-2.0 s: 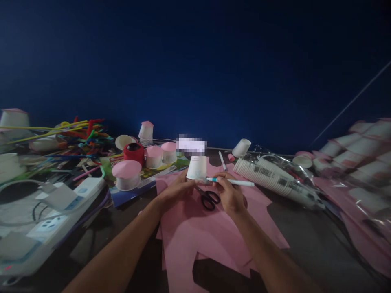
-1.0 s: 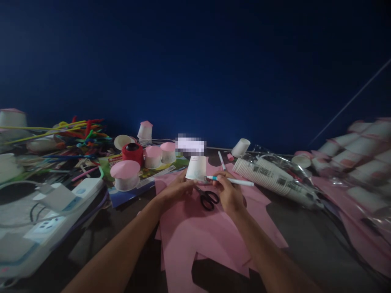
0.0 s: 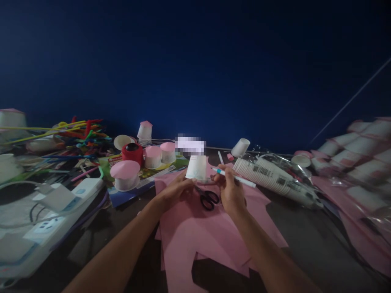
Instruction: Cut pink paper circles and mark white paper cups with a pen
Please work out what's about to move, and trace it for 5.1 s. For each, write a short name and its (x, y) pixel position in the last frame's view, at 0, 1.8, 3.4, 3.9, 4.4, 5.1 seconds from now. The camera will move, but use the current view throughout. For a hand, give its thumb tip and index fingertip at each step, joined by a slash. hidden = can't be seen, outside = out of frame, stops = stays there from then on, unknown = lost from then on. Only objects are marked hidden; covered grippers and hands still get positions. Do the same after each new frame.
right hand: (228, 168)/(222, 167) (218, 176)/(217, 176) unknown

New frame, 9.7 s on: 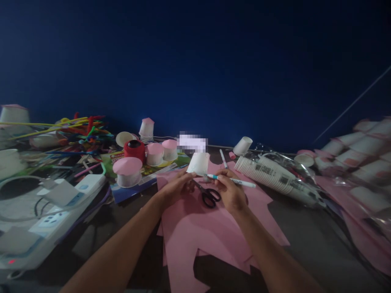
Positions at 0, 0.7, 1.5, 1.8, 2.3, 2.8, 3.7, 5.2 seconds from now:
right hand: (218, 175)/(218, 176) (217, 175)/(218, 175) (222, 170)/(220, 162) (217, 173)/(215, 164) (228, 170)/(222, 164) (221, 173)/(217, 172) (221, 173)/(218, 171) (219, 176)/(216, 173)

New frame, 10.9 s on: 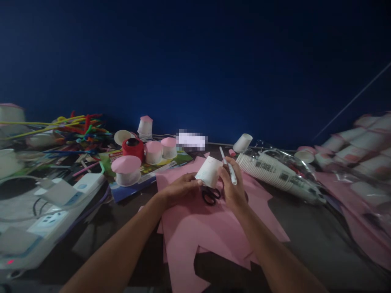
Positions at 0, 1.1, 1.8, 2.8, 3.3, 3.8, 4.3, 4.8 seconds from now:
white paper cup: (208, 172) (199, 160) stops
white pen with teal band: (232, 172) (228, 181) (227, 181) (233, 178) stops
left hand: (204, 181)/(207, 181) (195, 167)/(197, 173) (196, 168)/(195, 173) (198, 170)/(198, 171) stops
right hand: (223, 168)/(228, 157) (218, 176)/(213, 174) (217, 175)/(212, 175) (221, 170)/(219, 169) stops

